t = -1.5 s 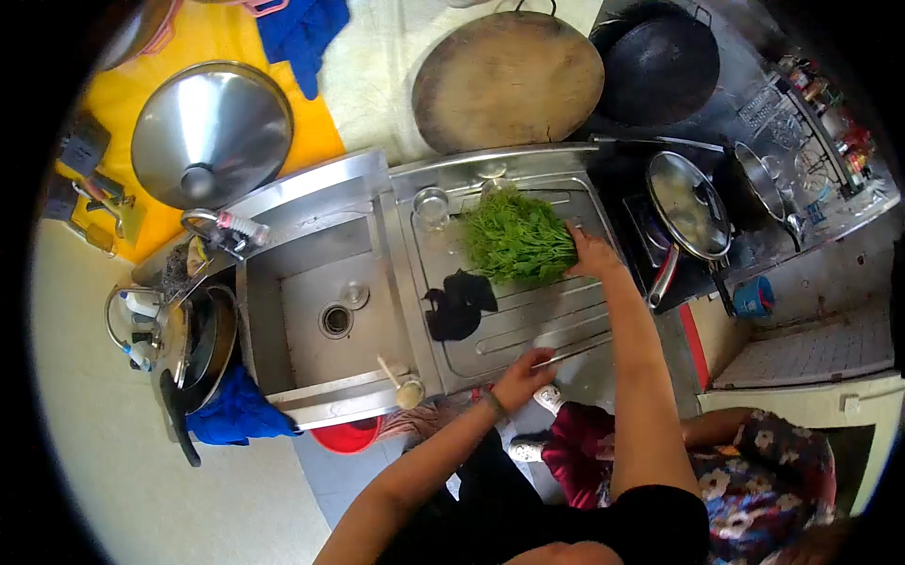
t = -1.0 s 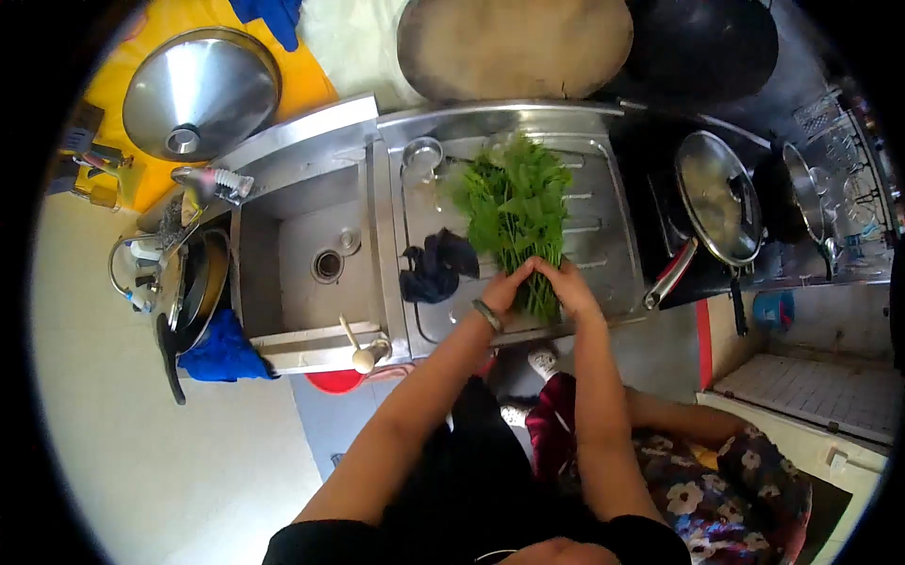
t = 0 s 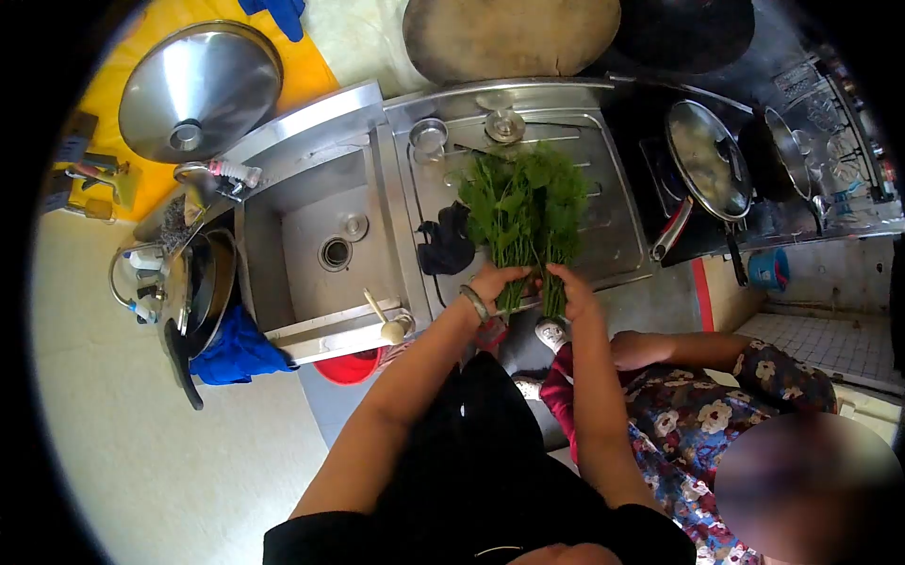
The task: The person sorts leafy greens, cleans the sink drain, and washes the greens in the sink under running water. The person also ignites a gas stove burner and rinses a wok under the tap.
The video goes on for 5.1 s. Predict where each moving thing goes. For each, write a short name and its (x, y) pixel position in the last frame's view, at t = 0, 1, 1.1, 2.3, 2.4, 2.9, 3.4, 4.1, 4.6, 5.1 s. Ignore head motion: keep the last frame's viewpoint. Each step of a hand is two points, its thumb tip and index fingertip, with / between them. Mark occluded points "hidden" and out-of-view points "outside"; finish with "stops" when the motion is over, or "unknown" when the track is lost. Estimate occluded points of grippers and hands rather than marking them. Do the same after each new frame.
bunch of leafy greens: (523, 216) (510, 214) (515, 218) (504, 254) (506, 252) (510, 256) (514, 246) (516, 243) (521, 214) (498, 217)
left hand: (526, 273)/(532, 266) (488, 294)/(489, 292) (489, 295)/(492, 294) (495, 294)/(511, 300) (500, 298)/(511, 298) (505, 294)/(505, 288) (516, 285)/(521, 285) (516, 296)/(515, 285) (540, 290)/(536, 268) (536, 289)/(527, 265)
right hand: (551, 264)/(542, 265) (556, 240)/(550, 245) (559, 248)/(554, 252) (532, 295)/(526, 298) (529, 296)/(525, 295) (522, 301)/(517, 297) (525, 287)/(518, 284) (523, 295)/(523, 283) (544, 280)/(537, 268) (540, 276)/(526, 260)

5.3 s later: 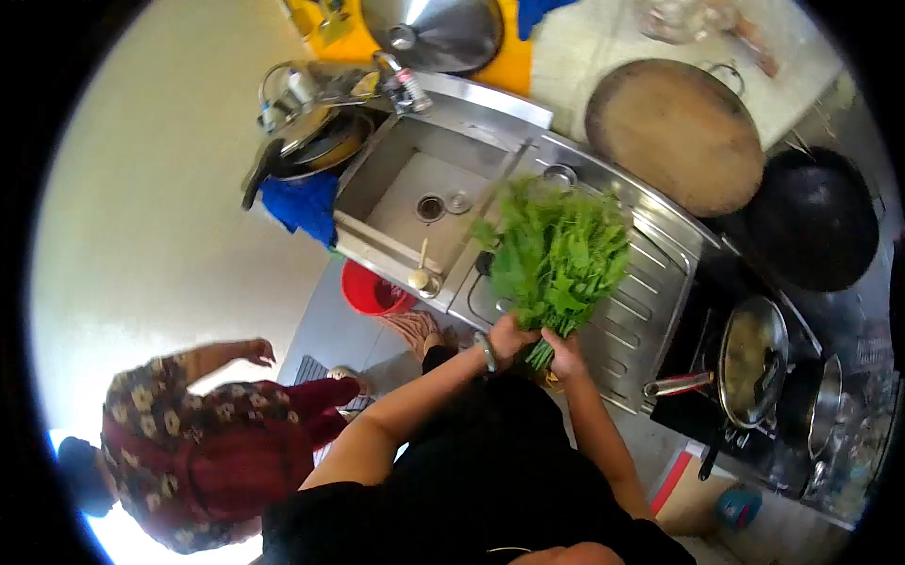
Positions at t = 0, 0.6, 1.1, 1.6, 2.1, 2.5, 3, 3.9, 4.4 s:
bunch of leafy greens: (557, 261) (585, 214) (616, 233) (631, 267) (621, 279) (630, 258) stops
dark dishcloth: (484, 264) (484, 264) (484, 264) (484, 264) (532, 256) (569, 215) (527, 176) hidden hidden
left hand: (540, 336)/(545, 311) (527, 308)/(520, 243) (530, 298)/(549, 249) (583, 330)/(594, 293) (505, 271)/(531, 253) (542, 255)/(558, 230) (376, 197)/(373, 184) (353, 200)/(355, 192) (396, 232)/(377, 237)
right hand: (544, 330)/(548, 314) (541, 279)/(533, 260) (557, 282)/(553, 273) (607, 299)/(620, 302) (627, 316)/(641, 324) (613, 326)/(639, 330) (531, 222)/(537, 207) (439, 142)/(439, 144) (394, 112)/(400, 109)

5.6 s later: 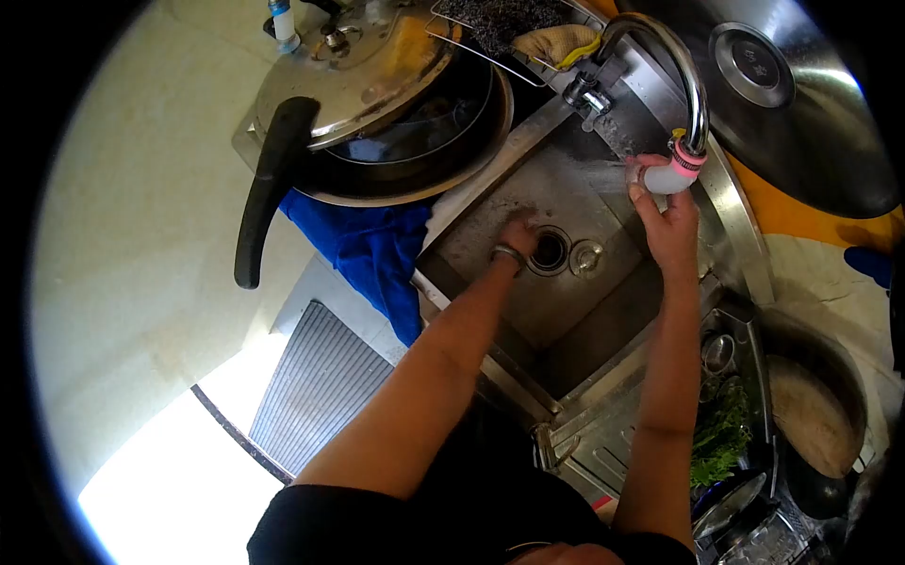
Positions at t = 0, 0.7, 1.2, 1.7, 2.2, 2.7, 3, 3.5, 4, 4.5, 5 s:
white and pink flexible faucet nozzle: (667, 177) (668, 183) (678, 186) (682, 186) (672, 175) (665, 179) (676, 181) stops
left hand: (533, 228)/(525, 207) (492, 263)/(488, 255) (513, 315)/(512, 311) (464, 259)/(481, 241) (427, 276)/(440, 261) (426, 277)/(440, 264) (430, 281)/(445, 266) (442, 301)/(443, 283) stops
right hand: (634, 185)/(644, 161) (640, 193)/(621, 183) (654, 209)/(646, 206) (662, 204)/(663, 192) (642, 173)/(641, 155) (634, 176)/(629, 160) (645, 182)/(649, 165) (657, 204)/(656, 199) (694, 215)/(658, 191) (620, 191)/(612, 209) (561, 278)/(581, 255)

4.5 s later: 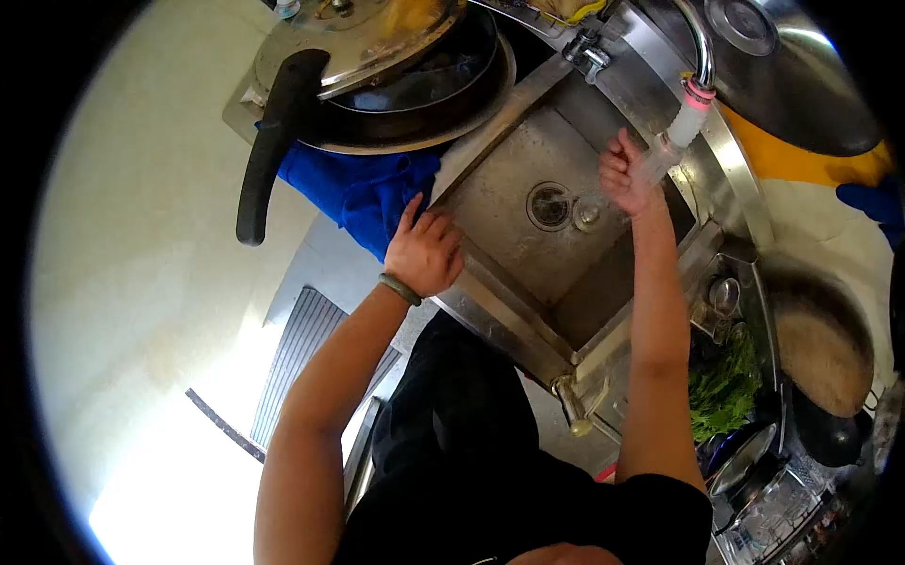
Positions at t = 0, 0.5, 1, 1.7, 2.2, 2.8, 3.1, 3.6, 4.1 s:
round metal drain stopper: (588, 213) (583, 218) (513, 253) stops
right hand: (626, 136)/(620, 152) (566, 232)/(584, 209) (601, 178)/(590, 180) (674, 182)/(680, 173) (617, 153)/(598, 158) (585, 197)/(577, 192) (599, 94)/(583, 97) (549, 165)/(549, 166) (541, 218)/(539, 208)

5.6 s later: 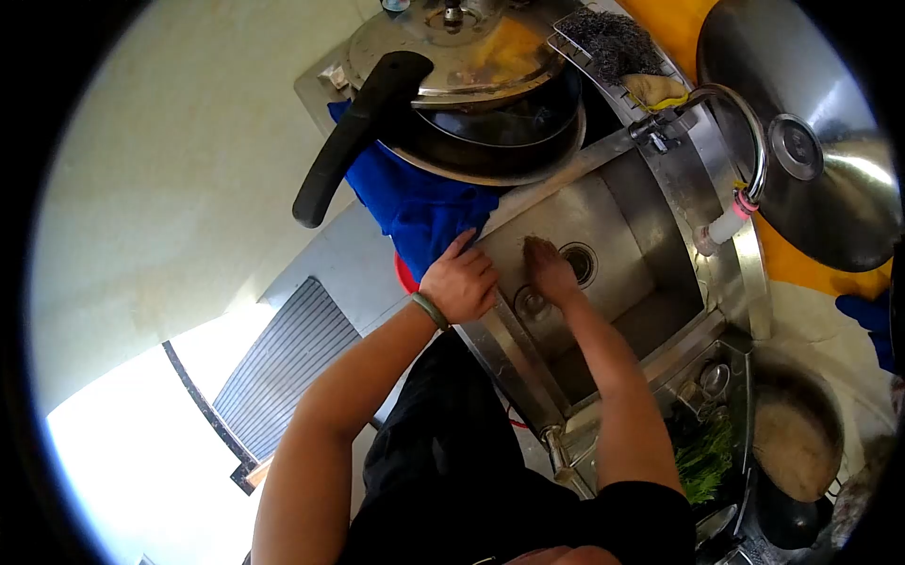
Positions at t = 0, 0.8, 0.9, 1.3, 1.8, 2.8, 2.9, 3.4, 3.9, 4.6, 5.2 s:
metal drain strainer basket: (577, 264) (577, 264) (577, 264) (577, 264) (577, 264) (576, 265) (578, 265) (585, 263) (530, 320) (443, 262) (439, 279)
right hand: (537, 262)/(533, 245) (566, 271)/(571, 257) (558, 250)/(558, 233) (576, 287)/(579, 277) (579, 239)/(582, 231) (572, 287)/(582, 277) (575, 284)/(585, 274) (592, 286)/(591, 280) (527, 362)/(524, 353) (443, 275)/(441, 278) (438, 292)/(436, 294)

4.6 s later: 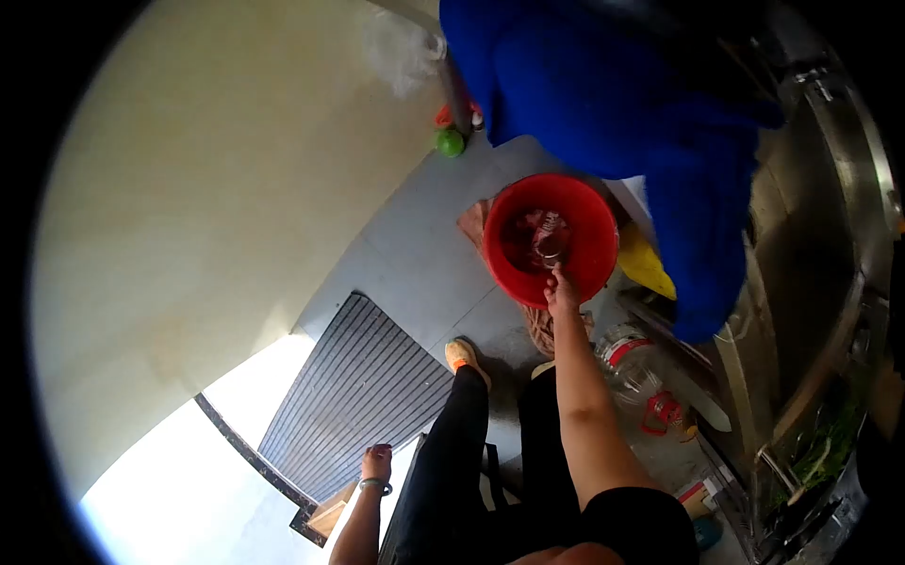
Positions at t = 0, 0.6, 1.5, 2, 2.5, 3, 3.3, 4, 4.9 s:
round metal drain stopper: (710, 284) (710, 284) (710, 284) (710, 284) (710, 284) (746, 230) stops
metal drain strainer basket: (552, 246) (556, 269) (776, 434) (788, 256) (743, 230) hidden hidden hidden hidden
left hand: (388, 450)/(388, 447) (401, 438)/(402, 436) (404, 393)/(403, 381) (780, 239)/(797, 224) (768, 221)/(775, 200) (768, 220)/(778, 199) (762, 218)/(769, 195) (773, 220)/(782, 204) (769, 228)/(772, 219)
right hand: (558, 263)/(555, 267) (561, 287)/(558, 290) (768, 492)/(779, 484) (801, 283)/(800, 276) (737, 285)/(732, 267) (752, 242)/(755, 212) (747, 239)/(750, 211) (844, 183)/(837, 176) (826, 474)/(827, 497)

